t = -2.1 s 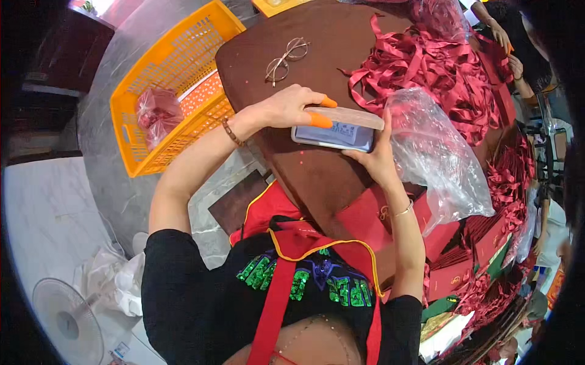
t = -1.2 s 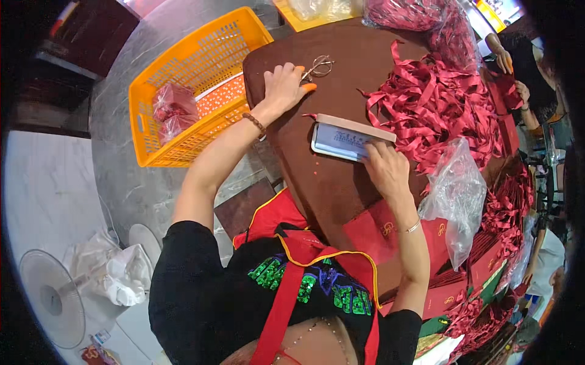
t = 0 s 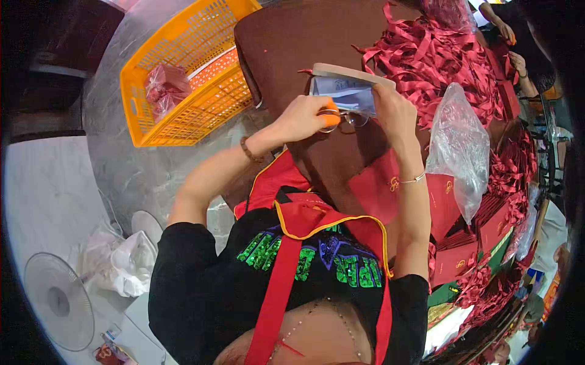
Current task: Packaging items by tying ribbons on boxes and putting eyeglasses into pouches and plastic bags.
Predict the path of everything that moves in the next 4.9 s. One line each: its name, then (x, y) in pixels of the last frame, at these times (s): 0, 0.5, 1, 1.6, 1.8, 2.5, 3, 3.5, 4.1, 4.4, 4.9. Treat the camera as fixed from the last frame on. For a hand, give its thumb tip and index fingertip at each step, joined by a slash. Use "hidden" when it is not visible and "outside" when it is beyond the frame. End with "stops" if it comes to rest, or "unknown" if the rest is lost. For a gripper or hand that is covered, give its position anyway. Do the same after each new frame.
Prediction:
thin-framed eyeglasses: (346, 119) (354, 97) (355, 96) (358, 98) (358, 99) (365, 99) (360, 98) hidden hidden hidden hidden
light blue lens cloth: (344, 94) (359, 96) (359, 96) (356, 97) (356, 98) (364, 99) (361, 99) (359, 97) (334, 93) (333, 91) (340, 92)
left hand: (334, 120)/(332, 115) (344, 98)/(345, 94) (343, 94)/(342, 89) (340, 104)/(344, 98) (337, 108)/(342, 102) (356, 90)/(352, 85) (343, 91)/(341, 85) (337, 102)/(339, 93) (322, 100)/(320, 88) (325, 103)/(326, 95) (316, 102)/(317, 92)
right hand: (376, 93)/(376, 87) (377, 95)/(376, 91) (383, 98)/(380, 90) (380, 96)/(379, 90) (378, 98)/(378, 92) (376, 97)/(378, 91) (381, 100)/(380, 93) (376, 113)/(374, 100) (355, 95)/(349, 87) (353, 87)/(357, 84) (348, 108)/(347, 100)

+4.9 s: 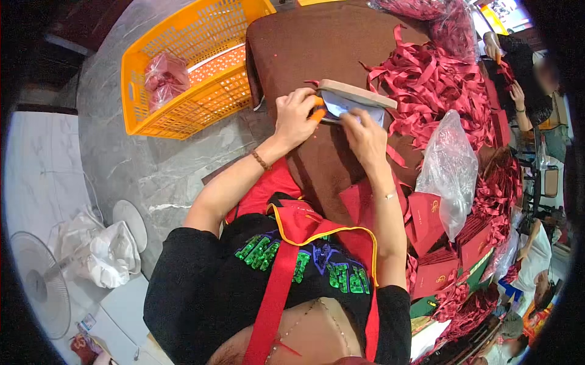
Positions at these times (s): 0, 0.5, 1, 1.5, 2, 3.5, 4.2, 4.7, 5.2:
beige eyeglass case: (356, 103) (364, 109) (367, 115) (359, 119) (384, 127) hidden (341, 100) (353, 96) (368, 125)
light blue lens cloth: (347, 107) (370, 124) (370, 124) hidden hidden hidden hidden hidden hidden
clear plastic bag: (448, 170) (448, 170) (448, 170) (448, 170) (477, 189) (358, 114) (335, 127) (344, 127) (384, 142)
left hand: (318, 113)/(321, 103) (349, 104)/(352, 90) (351, 115)/(364, 100) (344, 128)/(356, 101) (356, 143)/(380, 108) (272, 132)/(282, 118) (328, 122)/(321, 92) (363, 100)/(362, 90) (376, 108)/(385, 100)
right hand: (348, 122)/(348, 115) (370, 142)/(372, 135) (397, 127)/(399, 115) (395, 151)/(403, 137) (462, 213)/(476, 195) (311, 182)/(313, 173) (271, 200)/(300, 158) (284, 183)/(278, 167) (453, 177)/(445, 157)

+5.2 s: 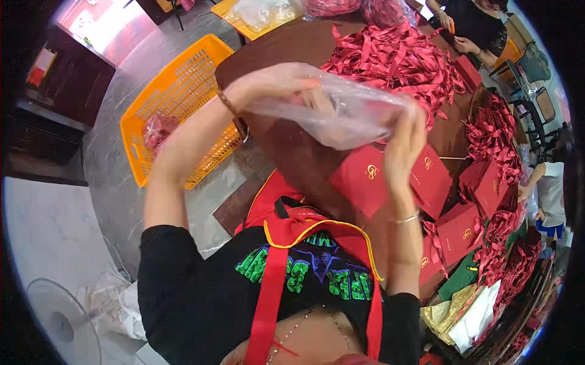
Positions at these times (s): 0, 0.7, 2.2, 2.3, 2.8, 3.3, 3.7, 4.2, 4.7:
beige eyeglass case: (320, 106) (320, 136) (344, 157) (347, 157) (357, 159) (351, 136) (329, 133) (342, 122) (272, 177)
clear plastic bag: (334, 109) (351, 105) (386, 95) (350, 80) (308, 133) (305, 115) (319, 118) (325, 114) (272, 165)
left hand: (318, 88)/(327, 81) (352, 65)/(361, 46) (379, 76)/outside (354, 191)/(398, 193) (296, 140)/(292, 123) (241, 87)/(245, 62) (302, 139)/(291, 101) (309, 136)/(318, 125) (290, 126)/(287, 125)
right hand: (404, 107)/(391, 97) (425, 62)/(409, 44) (361, 121)/(352, 117) (351, 149)/(347, 134) (336, 131)/(329, 117) (333, 100)/(325, 90) (336, 87)/(325, 84) (343, 88)/(348, 79) (283, 123)/(281, 126)

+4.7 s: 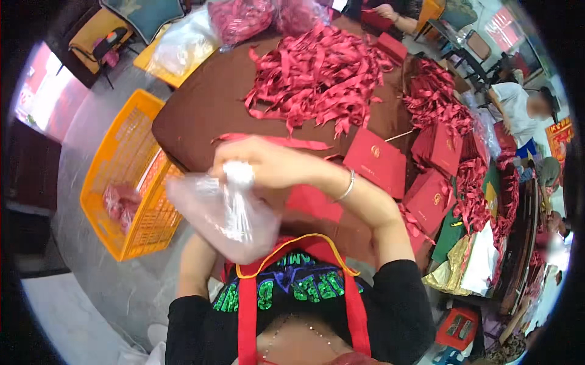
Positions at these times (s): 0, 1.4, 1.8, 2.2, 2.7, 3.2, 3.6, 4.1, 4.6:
beige eyeglass case: (233, 224) hidden (248, 161) (238, 151) (183, 85) (210, 55) (207, 57) (200, 55) (198, 48)
clear plastic bag: (229, 212) (260, 152) (248, 160) (232, 145) (183, 85) (210, 55) (207, 57) (200, 55) (198, 48)
left hand: (233, 166)/(230, 165) (248, 146)/(247, 128) (242, 147)/(240, 120) (230, 174)/(227, 148) (161, 92)/(168, 92) (191, 55)/(194, 59) (201, 57)/(199, 62) (192, 56)/(187, 53) (192, 46)/(190, 43)
right hand: (222, 179)/(222, 179) (256, 146)/(266, 137) (256, 138)/(258, 121) (221, 126)/(219, 114) (225, 77)/(221, 65) (296, 109)/(293, 105) (295, 117)/(292, 115) (296, 125)/(295, 121) (386, 171)/(385, 166)

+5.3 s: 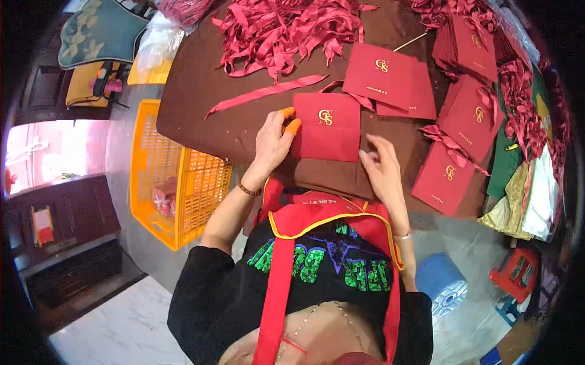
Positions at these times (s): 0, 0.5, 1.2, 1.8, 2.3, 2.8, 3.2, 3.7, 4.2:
red paper gift bag with gold logo: (326, 127) (326, 132) (324, 136) (325, 133) (325, 165) (337, 171) (338, 173) stops
red satin ribbon: (265, 92) (265, 92) (265, 92) (241, 101) (267, 116) (272, 115) (273, 117) (258, 122) (257, 124)
left hand: (295, 123)/(288, 111) (296, 122)/(294, 114) (320, 90)/(323, 82) (279, 71)/(283, 69) (313, 143)/(314, 134) (303, 145)/(306, 135) (312, 150)/(314, 140) (322, 146)/(320, 140) (322, 146)/(318, 142)
right hand: (362, 153)/(369, 137) (360, 146)/(365, 135) (355, 121)/(348, 113) (345, 123)/(346, 113) (324, 134)/(330, 120) (341, 141)/(340, 141) (341, 142)/(341, 144) (341, 139)/(336, 140) (338, 144)/(334, 142)

